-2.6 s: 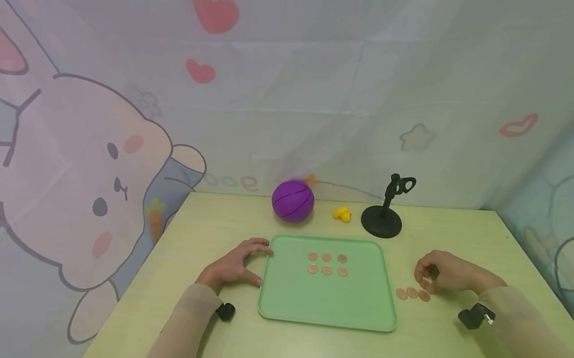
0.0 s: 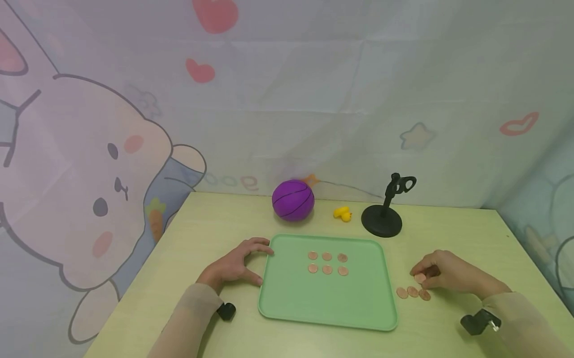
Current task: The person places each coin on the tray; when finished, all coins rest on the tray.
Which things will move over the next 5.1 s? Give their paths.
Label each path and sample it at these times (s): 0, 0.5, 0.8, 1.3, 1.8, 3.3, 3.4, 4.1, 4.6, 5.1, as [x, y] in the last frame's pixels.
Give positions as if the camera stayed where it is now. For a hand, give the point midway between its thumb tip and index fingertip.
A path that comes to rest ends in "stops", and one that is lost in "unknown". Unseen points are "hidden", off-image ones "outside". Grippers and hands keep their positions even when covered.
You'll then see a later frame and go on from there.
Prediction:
copper coin: [421, 277] [417, 278] [413, 277] [392, 268] [364, 269] [314, 282] stops
right hand: [405, 275] [404, 275] [400, 272] [381, 264] [355, 265] [310, 276] [311, 276] [311, 276] [322, 268] [358, 258]

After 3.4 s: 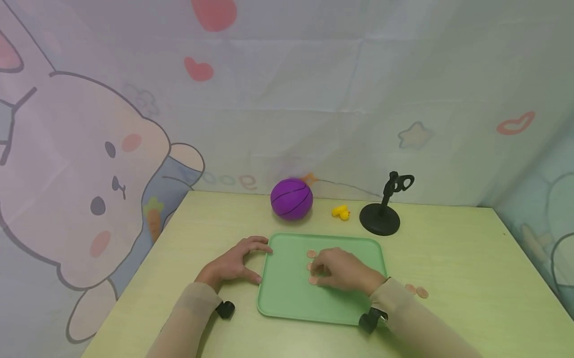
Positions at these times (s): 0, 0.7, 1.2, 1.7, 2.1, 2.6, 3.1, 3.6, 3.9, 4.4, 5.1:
right hand: [310, 275] [309, 274] [321, 267] [356, 257] [375, 257] [388, 265] [387, 277] [387, 283] stops

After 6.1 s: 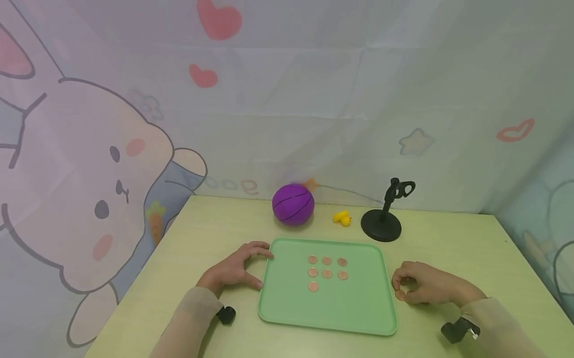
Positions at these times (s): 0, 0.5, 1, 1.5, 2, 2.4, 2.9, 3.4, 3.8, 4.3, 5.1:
copper coin: [400, 294] [401, 293] [400, 292] [401, 286] [400, 286] [401, 285] [402, 283] [398, 271] [380, 271] [355, 275] [335, 286]
right hand: [391, 287] [393, 287] [391, 285] [391, 278] [387, 280] [389, 281] [388, 277] [386, 265] [369, 267] [347, 270] [327, 282]

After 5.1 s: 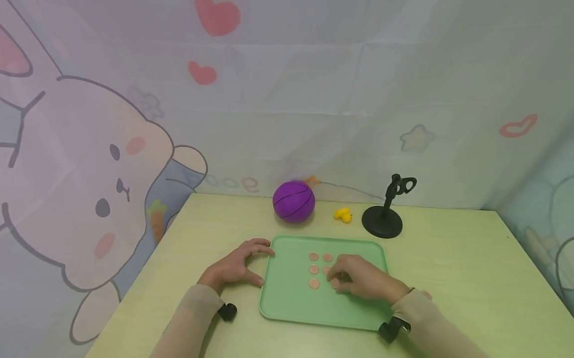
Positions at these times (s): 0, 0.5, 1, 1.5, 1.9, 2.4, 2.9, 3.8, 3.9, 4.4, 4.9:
right hand: [328, 279] [327, 279] [326, 280] [345, 264] [369, 265] [389, 266] [400, 275] [401, 283] stops

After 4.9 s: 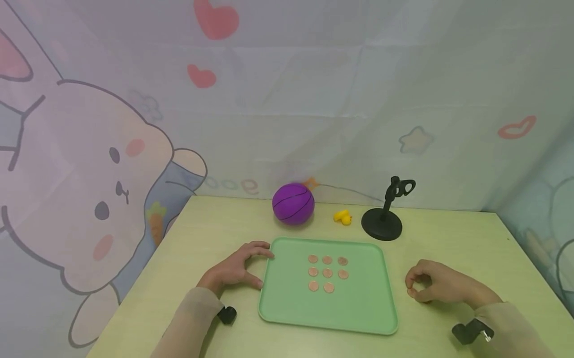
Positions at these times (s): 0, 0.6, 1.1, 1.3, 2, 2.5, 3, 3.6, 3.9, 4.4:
copper coin: [412, 292] [411, 293] [409, 290] [407, 288] [406, 284] [407, 284] [401, 273] [367, 272] [357, 281] [349, 286]
right hand: [400, 285] [400, 285] [397, 283] [395, 280] [391, 278] [395, 280] [389, 267] [359, 268] [348, 276] [341, 282]

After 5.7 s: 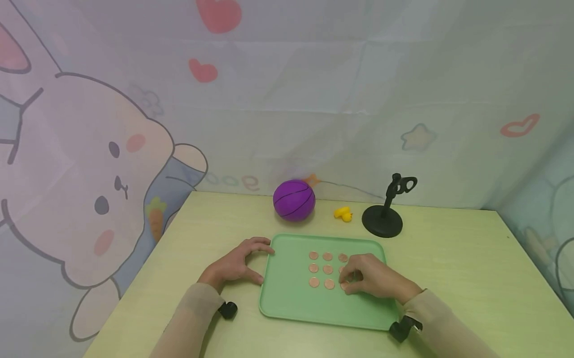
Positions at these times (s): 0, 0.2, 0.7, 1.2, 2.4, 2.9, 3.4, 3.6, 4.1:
copper coin: [426, 295] [426, 295] [426, 295] [426, 295] [426, 295] [427, 291] [429, 290] [428, 288] [425, 283]
right hand: [337, 281] [337, 280] [354, 267] [392, 270] [414, 283] [416, 284] [416, 283] [414, 282] [409, 278]

